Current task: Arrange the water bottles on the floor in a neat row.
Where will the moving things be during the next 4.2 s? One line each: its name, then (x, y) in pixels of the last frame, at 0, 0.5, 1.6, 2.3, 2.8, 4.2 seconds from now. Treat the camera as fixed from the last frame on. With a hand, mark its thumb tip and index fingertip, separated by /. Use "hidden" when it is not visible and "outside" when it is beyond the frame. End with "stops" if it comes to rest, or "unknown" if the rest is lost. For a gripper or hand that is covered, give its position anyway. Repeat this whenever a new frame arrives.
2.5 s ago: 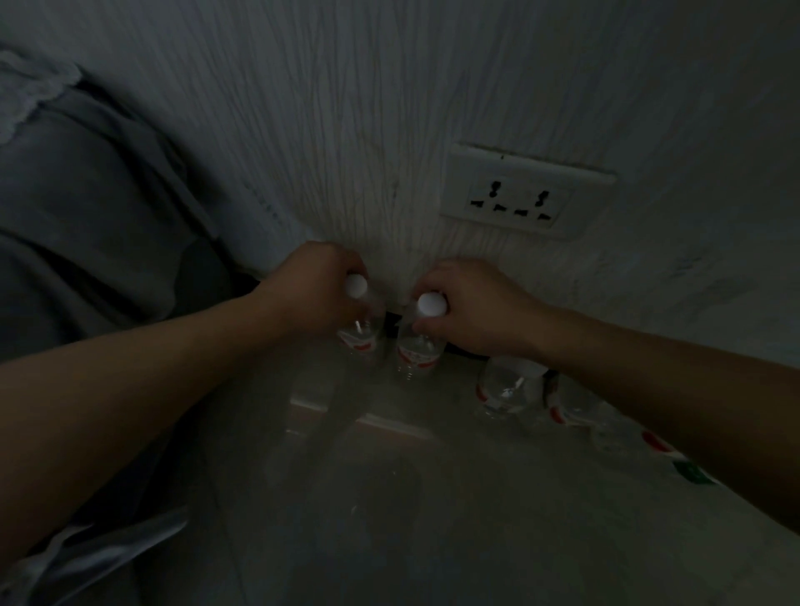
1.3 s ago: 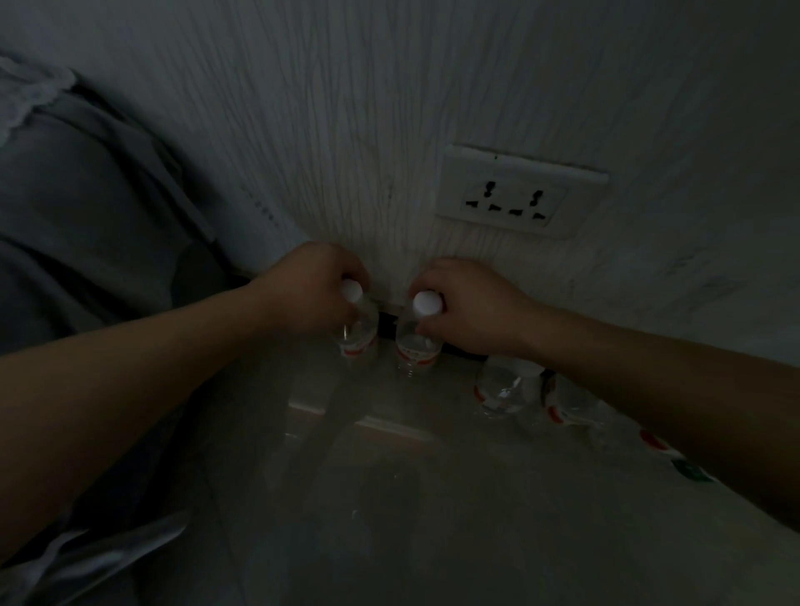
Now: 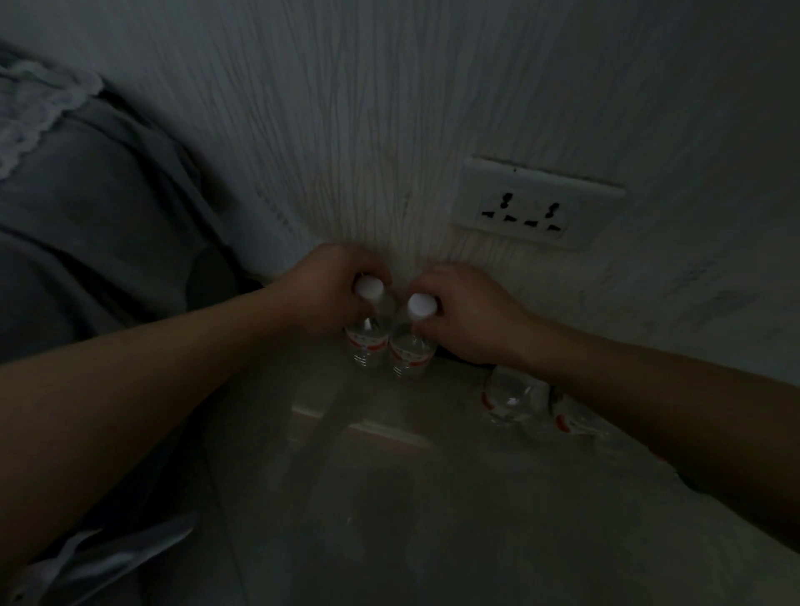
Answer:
clear water bottle with white cap and red label: (369, 327) (367, 327) (401, 317) stops
clear water bottle with white cap and red label: (414, 340) (412, 341) (447, 318) stops
clear water bottle with white cap and red label: (515, 392) (515, 392) (515, 392) (515, 392) (516, 390) (485, 376)
clear water bottle with white cap and red label: (580, 417) (580, 417) (580, 417) (580, 417) (584, 406) (553, 391)
left hand: (370, 304)/(387, 281) (376, 307)/(386, 289) (419, 311)/(430, 258) (554, 392)/(567, 339) (543, 392)/(553, 365) (527, 369)/(505, 348)
right hand: (415, 319)/(419, 310) (414, 324)/(412, 308) (456, 337)/(458, 271) (609, 394)/(606, 329) (619, 400)/(610, 372) (591, 384)/(560, 364)

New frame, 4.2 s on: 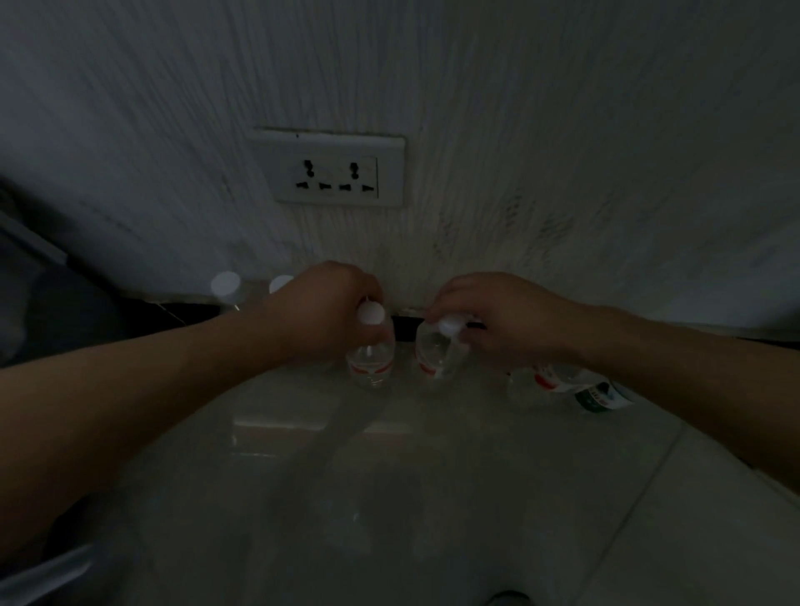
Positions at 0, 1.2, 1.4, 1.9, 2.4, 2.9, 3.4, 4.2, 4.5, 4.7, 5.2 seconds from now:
clear water bottle with white cap and red label: (370, 346) (371, 349) (371, 349) (366, 341) (357, 331) (350, 329) (351, 331) (350, 332) (350, 332) (350, 333) (358, 350)
clear water bottle with white cap and red label: (441, 347) (445, 350) (445, 350) (438, 339) (410, 328) (401, 328) (402, 332) (403, 333) (404, 333) (405, 333) (392, 350)
left hand: (393, 330)/(373, 315) (376, 349)/(396, 310) (393, 341)/(387, 302) (370, 323)/(380, 302) (352, 304)/(372, 283) (341, 306)/(365, 283) (345, 299)/(365, 286) (345, 313)/(364, 278) (348, 316)/(365, 275) (346, 315)/(364, 271) (399, 316)/(407, 262)
right hand: (458, 332)/(429, 320) (440, 347)/(438, 310) (448, 350)/(436, 316) (437, 331)/(428, 302) (403, 305)/(400, 290) (390, 299)/(388, 292) (394, 308)/(398, 302) (384, 314)/(393, 289) (386, 314)/(392, 279) (386, 316)/(393, 280) (424, 326)/(430, 268)

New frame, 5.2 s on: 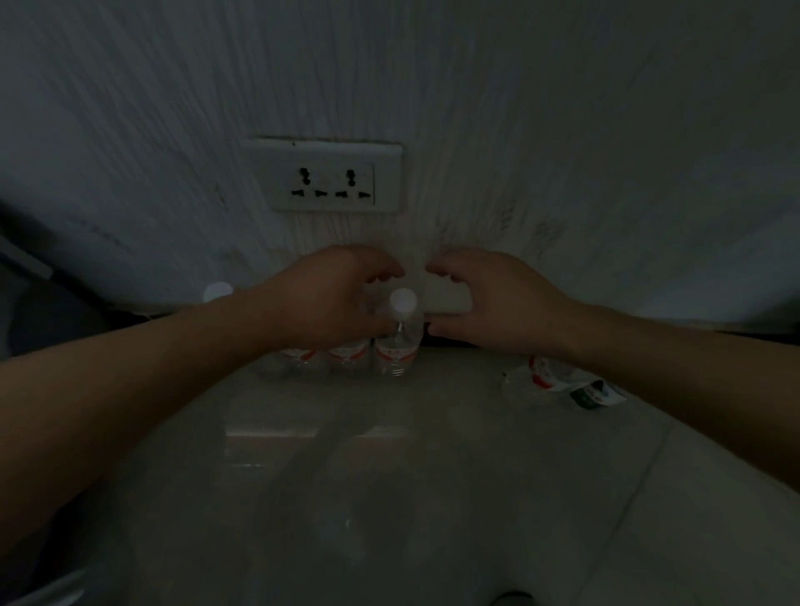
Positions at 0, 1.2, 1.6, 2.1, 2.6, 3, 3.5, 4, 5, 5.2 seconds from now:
clear water bottle with white cap and red label: (546, 376) (572, 369) (560, 360) (507, 345) (464, 341) (455, 338) (450, 338) stops
water bottle with green cap and green label: (599, 394) (641, 377) (635, 370) (582, 356) (531, 346) (523, 341) (521, 343) (507, 340) (494, 335) (494, 336)
left hand: (398, 321)/(404, 266) (625, 358)/(627, 337) (594, 342)/(603, 324) (552, 327)/(543, 301) (498, 319)/(485, 299) (491, 315)/(474, 299) (463, 314)/(475, 289) (462, 318)/(471, 292) (460, 305)/(467, 289) (458, 308)/(467, 291)
right hand: (423, 330)/(427, 271) (669, 364)/(665, 326) (659, 356)/(655, 333) (607, 341)/(592, 307) (554, 335)/(532, 300) (545, 331)/(518, 296) (534, 333)/(520, 298) (519, 329)/(503, 293) (503, 323)/(487, 290) (504, 325)/(488, 288)

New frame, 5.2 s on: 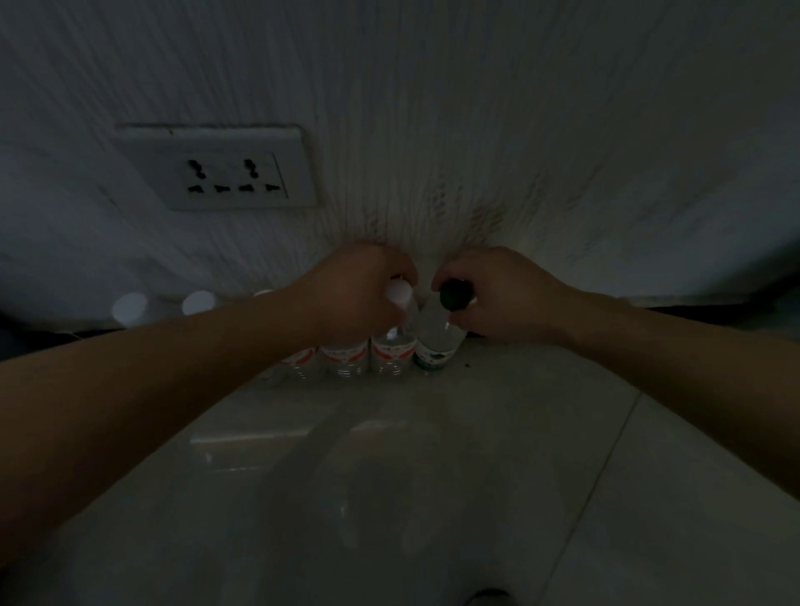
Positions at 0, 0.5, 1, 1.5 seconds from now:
left hand: (401, 303)/(411, 285) (409, 320)/(415, 274) (407, 323)/(416, 272) (426, 311)/(418, 258)
right hand: (451, 318)/(433, 280) (449, 323)/(434, 280) (444, 331)/(434, 280) (450, 317)/(450, 256)

